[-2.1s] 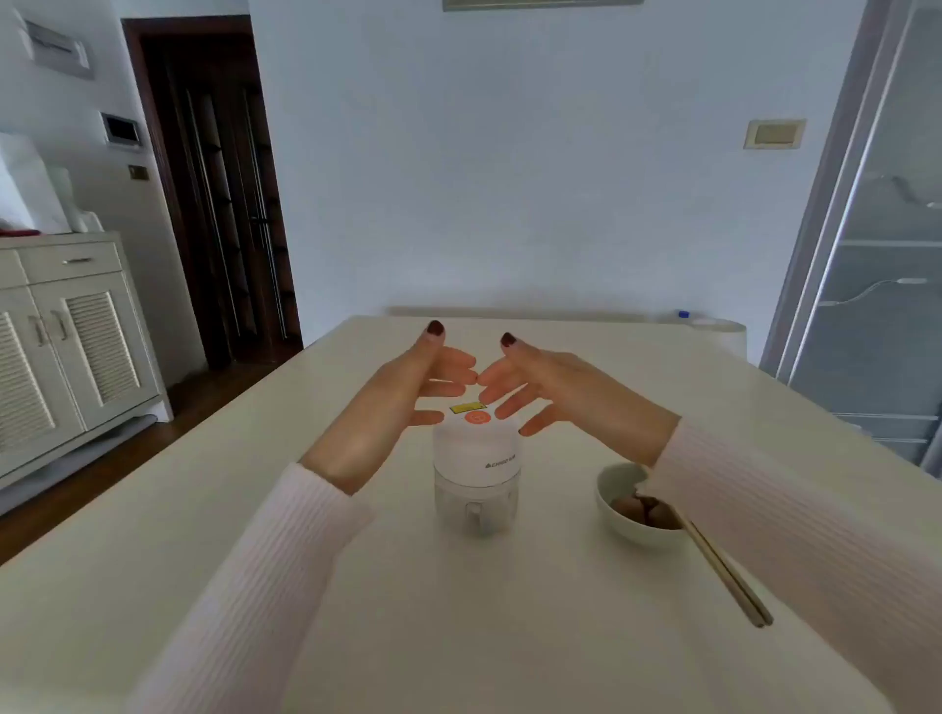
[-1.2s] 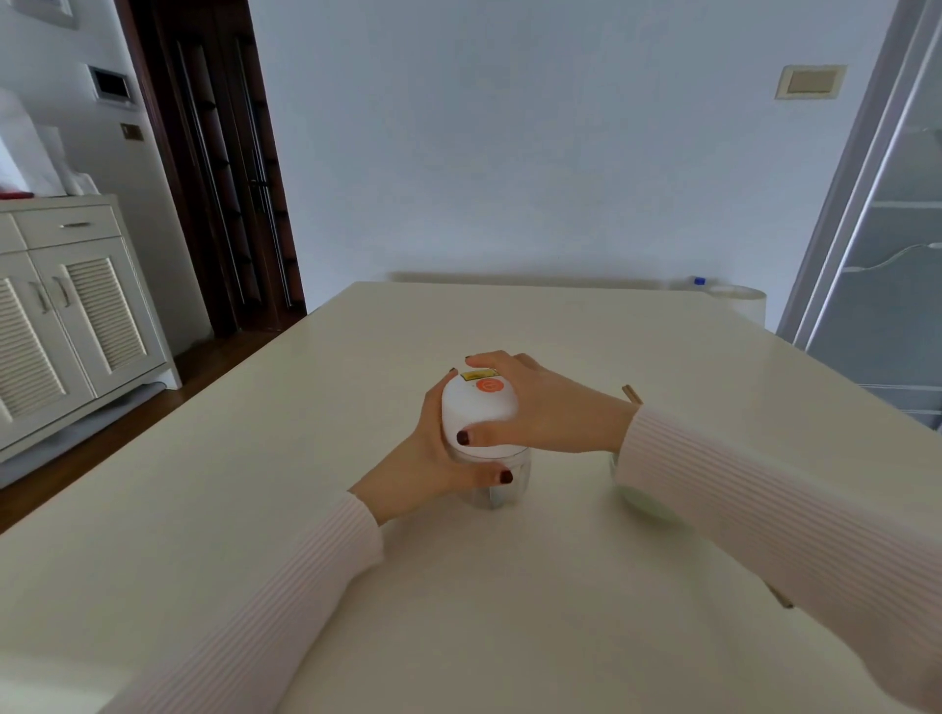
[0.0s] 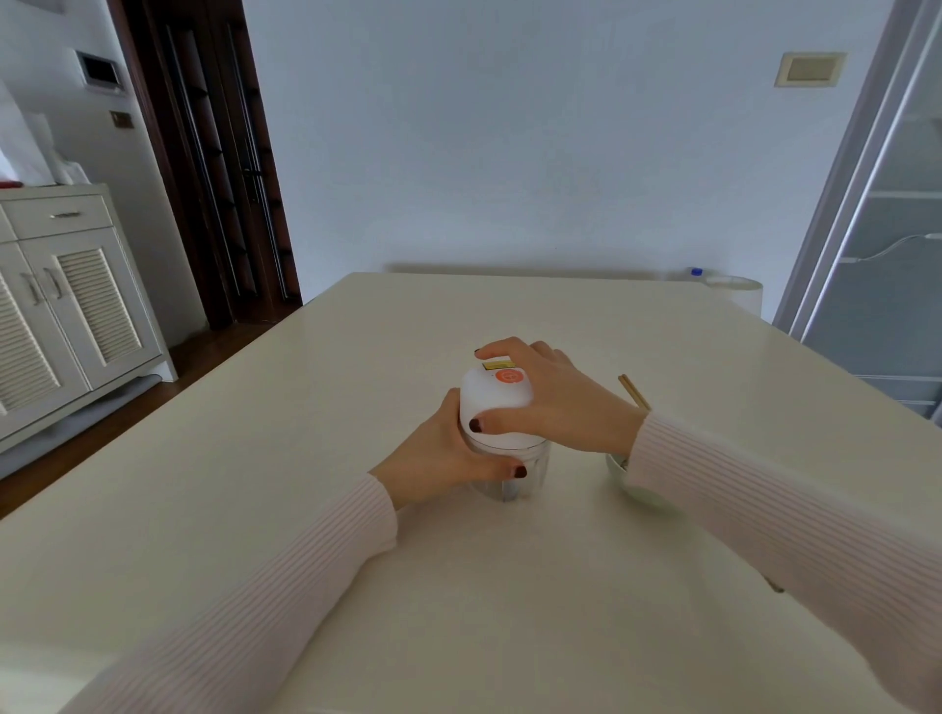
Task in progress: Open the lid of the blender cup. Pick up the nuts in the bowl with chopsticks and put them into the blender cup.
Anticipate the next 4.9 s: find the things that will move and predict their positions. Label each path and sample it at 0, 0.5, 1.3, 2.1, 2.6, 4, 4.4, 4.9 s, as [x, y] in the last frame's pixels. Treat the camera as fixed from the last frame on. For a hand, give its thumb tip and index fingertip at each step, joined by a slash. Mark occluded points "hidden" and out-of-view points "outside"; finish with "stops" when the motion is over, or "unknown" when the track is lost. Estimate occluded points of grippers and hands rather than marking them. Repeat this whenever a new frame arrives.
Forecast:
white blender motor top: [500, 405] [505, 405] [485, 365] [369, 450] [375, 457] [393, 465] stops
translucent inner lid: hidden hidden [508, 433] hidden hidden [508, 442] [507, 442] [503, 405]
left hand: [525, 471]/[495, 390] [523, 474]/[495, 388] [498, 399]/[449, 285] [389, 488]/[367, 389] [393, 488]/[379, 396] [514, 434]/[507, 422] [515, 431]/[508, 423] [511, 398]/[498, 396]
right hand: [470, 416]/[473, 348] [476, 426]/[481, 327] [473, 376]/[480, 274] [357, 465]/[351, 372] [366, 463]/[363, 384] [506, 428]/[503, 419] [509, 422]/[502, 420] [507, 385]/[494, 389]

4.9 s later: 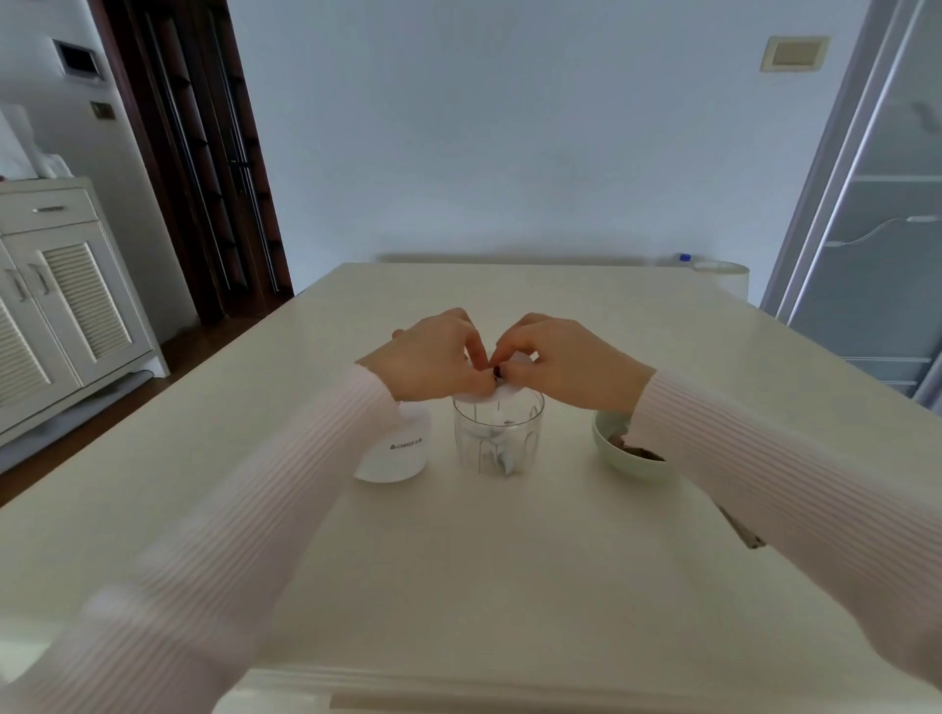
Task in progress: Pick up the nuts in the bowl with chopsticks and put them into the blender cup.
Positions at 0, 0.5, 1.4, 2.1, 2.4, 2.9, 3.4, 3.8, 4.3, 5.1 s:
translucent inner lid: [493, 383] [392, 393] [375, 405] stops
pair of wooden chopsticks: [692, 468] [692, 468] [692, 468] [692, 468] [692, 468] [740, 470] [746, 460] [797, 397] [909, 379] [939, 403]
left hand: [501, 377]/[488, 375] [401, 393]/[387, 387] [398, 375]/[395, 375] [584, 387]/[583, 367] [667, 439]/[687, 400] [696, 509]/[725, 478] [717, 457]/[723, 455] [759, 370]/[760, 368] [648, 418]/[652, 351] [626, 444]/[635, 380]
right hand: [496, 364]/[484, 368] [393, 413]/[386, 393] [392, 409]/[384, 381] [586, 408]/[567, 373] [689, 426]/[660, 406] [720, 468]/[691, 435] [694, 470]/[676, 432] [676, 385]/[677, 379] [746, 331]/[726, 387] [793, 336]/[730, 403]

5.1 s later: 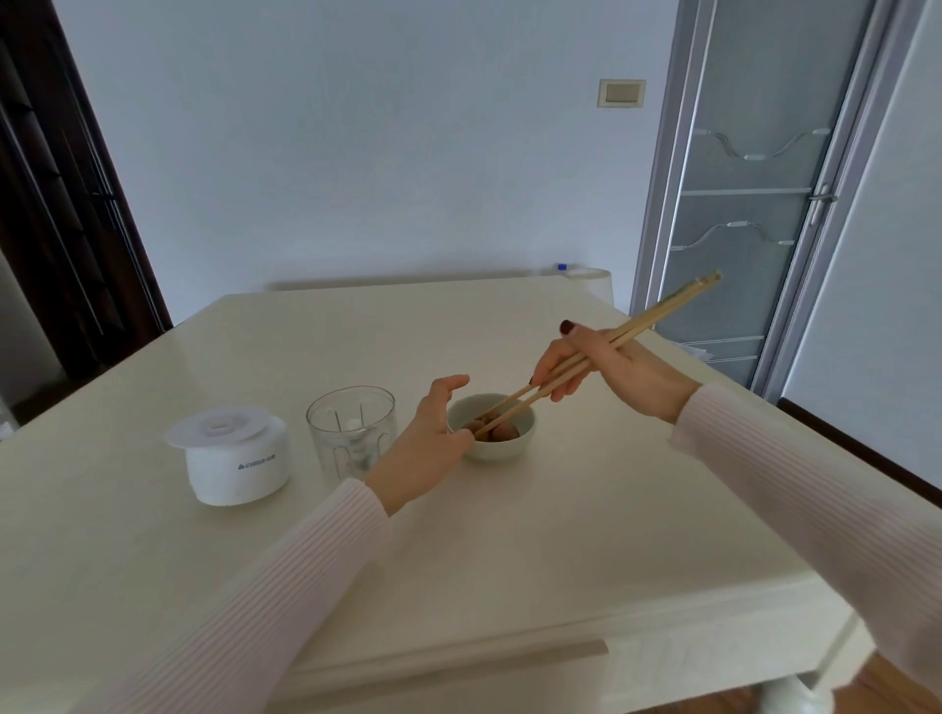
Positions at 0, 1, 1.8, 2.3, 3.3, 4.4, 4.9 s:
pair of wooden chopsticks: [596, 355] [584, 327] [446, 337] [478, 329] [613, 377] [575, 342] [496, 338]
round brown nut: [480, 428] [442, 386] [336, 402] [337, 438] stops
dark mottled brown nut: [495, 420] [495, 420] [495, 420] [495, 420] [493, 427] [440, 391] [368, 396]
left hand: [467, 431]/[471, 374] [408, 388]/[424, 333] [311, 381]/[338, 370] [317, 377]/[346, 358] [461, 421]/[486, 393] [405, 394]/[414, 348] [388, 439]/[371, 358]
right hand: [563, 321]/[533, 382] [556, 293]/[518, 346] [418, 308]/[393, 359] [457, 297]/[421, 349] [592, 343]/[557, 393] [558, 317]/[513, 354] [485, 313]/[439, 354]

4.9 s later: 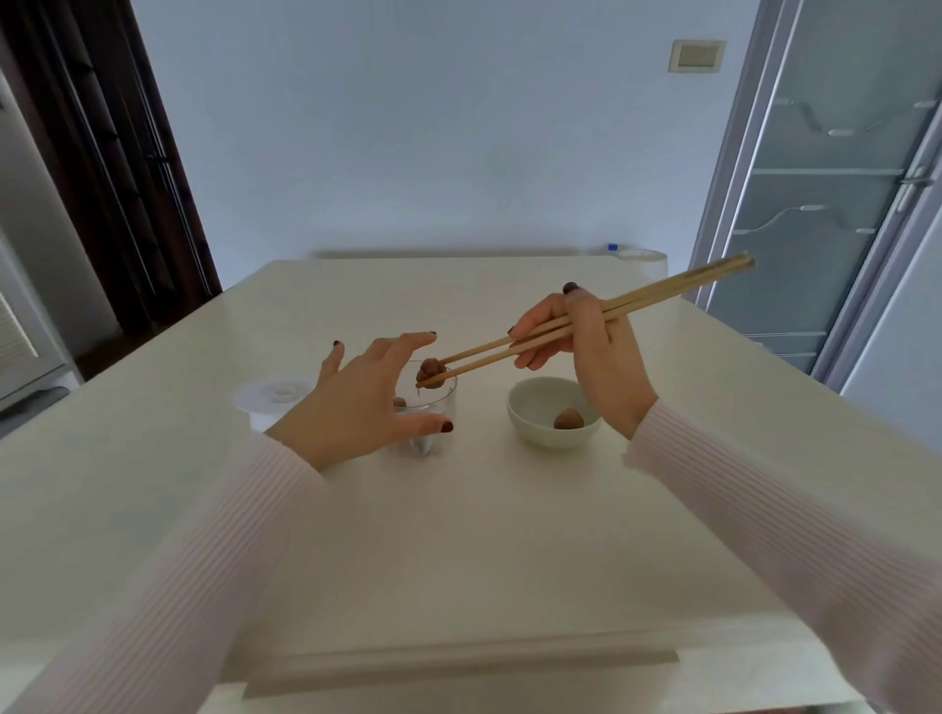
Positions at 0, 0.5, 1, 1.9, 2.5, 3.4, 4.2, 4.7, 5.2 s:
pair of wooden chopsticks: [586, 319] [610, 321] [708, 341] [729, 369] [710, 343] [559, 334] [578, 319] [661, 347] [612, 423]
dark mottled brown nut: [431, 372] [439, 432] stops
smooth brown nut: [568, 421] [568, 421] [568, 421] [570, 421] [528, 386] [408, 398] [422, 440] stops
left hand: [453, 419]/[436, 332] [463, 415]/[446, 332] [538, 424]/[528, 350] [564, 433]/[546, 372] [515, 413]/[500, 339] [418, 411]/[410, 343] [425, 405]/[416, 333] [520, 398]/[519, 345] [542, 409]/[544, 368]
right hand: [569, 291]/[515, 332] [596, 286]/[533, 333] [689, 303]/[620, 349] [699, 346]/[650, 387] [693, 316]/[632, 352] [541, 301]/[491, 353] [560, 284]/[500, 332] [618, 324]/[583, 339] [578, 402]/[563, 388]

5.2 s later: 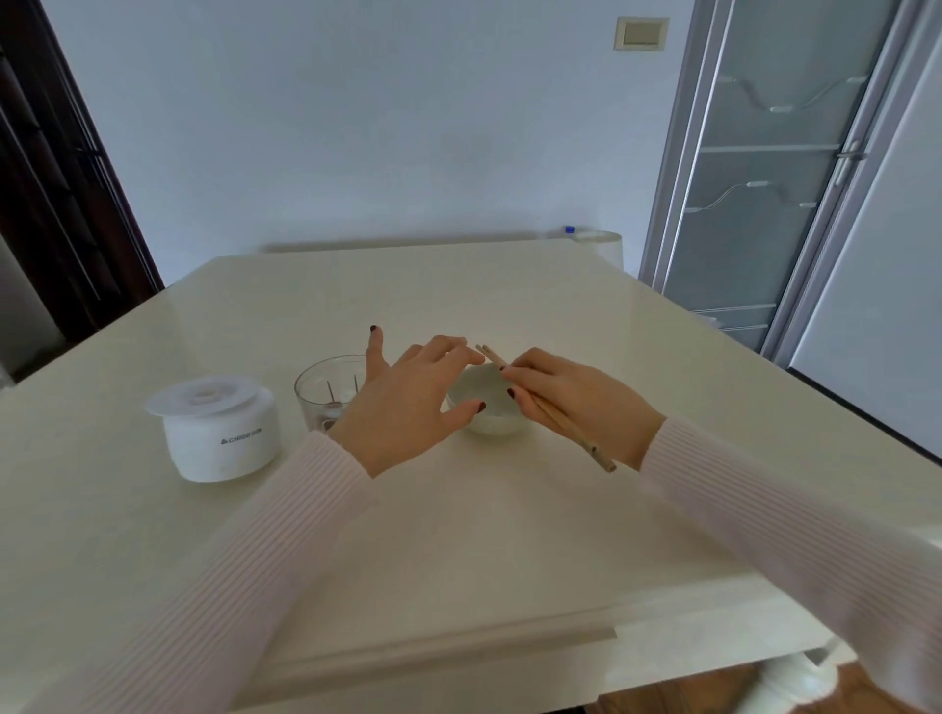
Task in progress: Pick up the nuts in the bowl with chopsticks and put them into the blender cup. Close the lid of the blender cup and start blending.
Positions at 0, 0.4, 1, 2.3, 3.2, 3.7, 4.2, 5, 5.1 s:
translucent inner lid: [202, 396] [202, 396] [202, 396] [206, 389] [333, 361] [343, 385] [340, 395] [315, 396] [315, 396]
pair of wooden chopsticks: [545, 406] [524, 411] [509, 407] stops
left hand: [478, 397]/[480, 355] [476, 393]/[478, 353] [428, 385]/[427, 339] [194, 403]/[206, 335] [331, 386]/[331, 312] [339, 396]/[339, 323] [302, 386]/[309, 318] [243, 424]/[247, 336] [236, 431]/[236, 339]
right hand: [514, 387]/[501, 374] [493, 428]/[491, 368] [524, 378]/[485, 327] [207, 408]/[213, 353] [334, 383]/[326, 325] [349, 398]/[331, 345] [333, 395]/[327, 387] [254, 389]/[256, 361] [243, 399]/[247, 367]

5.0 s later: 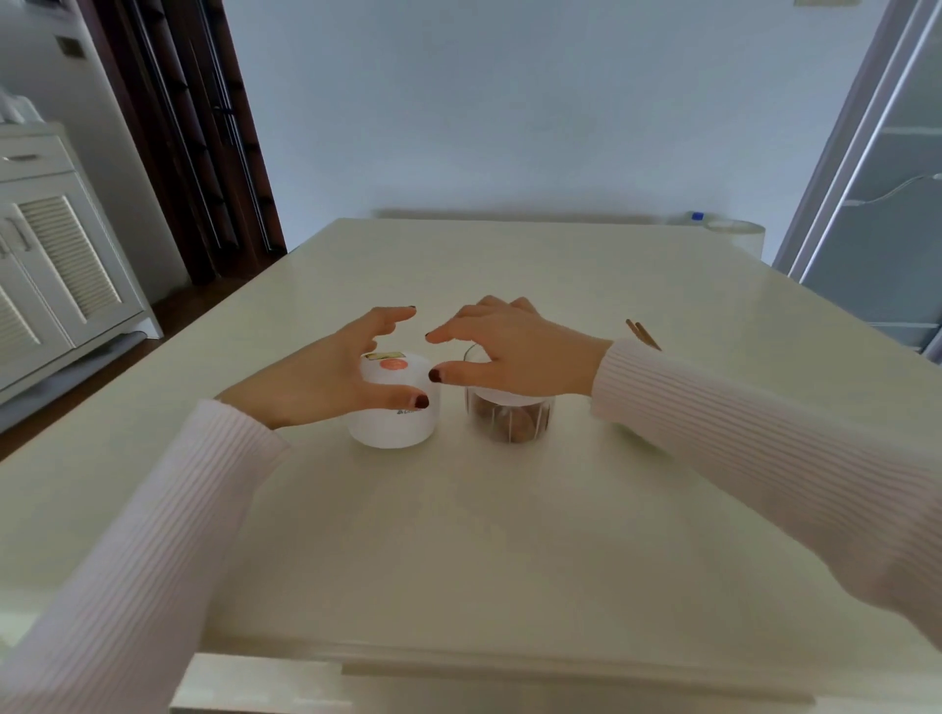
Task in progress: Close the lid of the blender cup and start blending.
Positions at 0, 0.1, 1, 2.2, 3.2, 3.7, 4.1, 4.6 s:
white blender motor top: [391, 400] [391, 400] [416, 336] [517, 348] stops
left hand: [429, 400]/[421, 306] [422, 406]/[412, 309] [450, 355]/[415, 227] [544, 372]/[501, 258] [524, 422]/[479, 302] [497, 292]/[491, 287] [506, 307]/[506, 294] [508, 310]/[507, 298]
right hand: [433, 363]/[425, 333] [421, 372]/[415, 338] [428, 322]/[418, 284] [521, 342]/[501, 289] [483, 358]/[488, 283] [523, 299]/[516, 293] [522, 308]/[515, 294] [521, 312]/[515, 297]

